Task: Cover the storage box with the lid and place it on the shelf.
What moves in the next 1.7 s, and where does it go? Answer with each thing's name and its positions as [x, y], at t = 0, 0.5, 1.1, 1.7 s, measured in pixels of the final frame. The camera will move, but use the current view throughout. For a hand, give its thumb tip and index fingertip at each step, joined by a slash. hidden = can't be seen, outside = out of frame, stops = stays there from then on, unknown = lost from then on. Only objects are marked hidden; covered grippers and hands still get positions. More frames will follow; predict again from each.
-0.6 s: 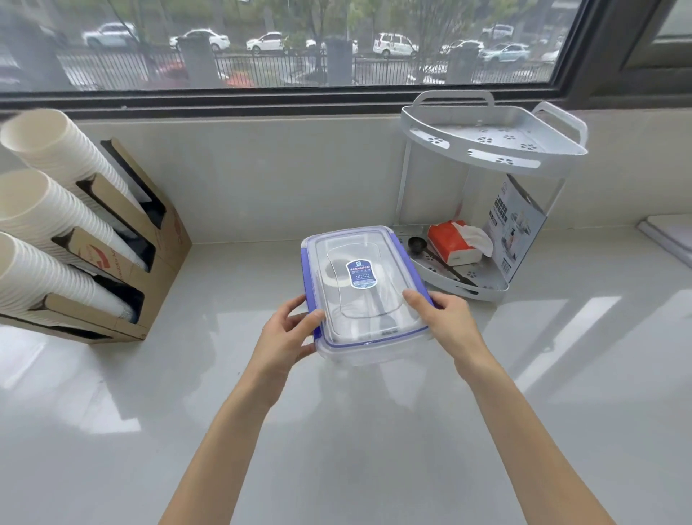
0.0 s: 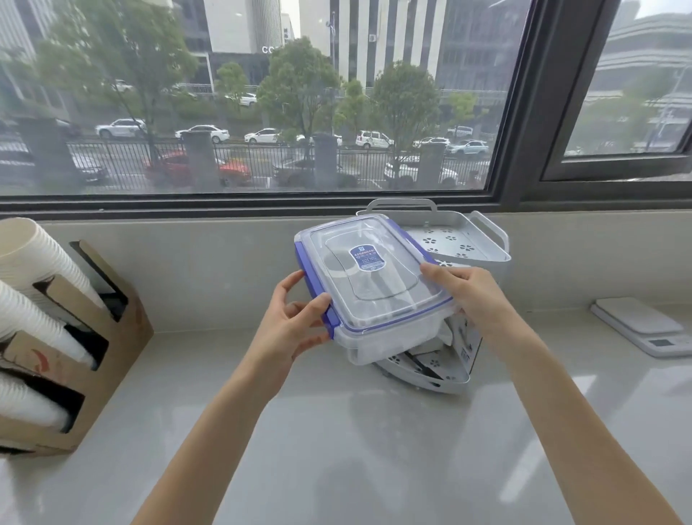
clear storage box with blue-clipped lid: [374, 286] [429, 197] [439, 200] [429, 219]
left hand: [333, 289]/[314, 262] [408, 202]/[379, 188] [432, 207]/[409, 207] [422, 229]/[414, 228]
right hand: [421, 258]/[422, 280] [480, 169]/[470, 193] [481, 171]/[475, 188] [470, 193]/[465, 197]

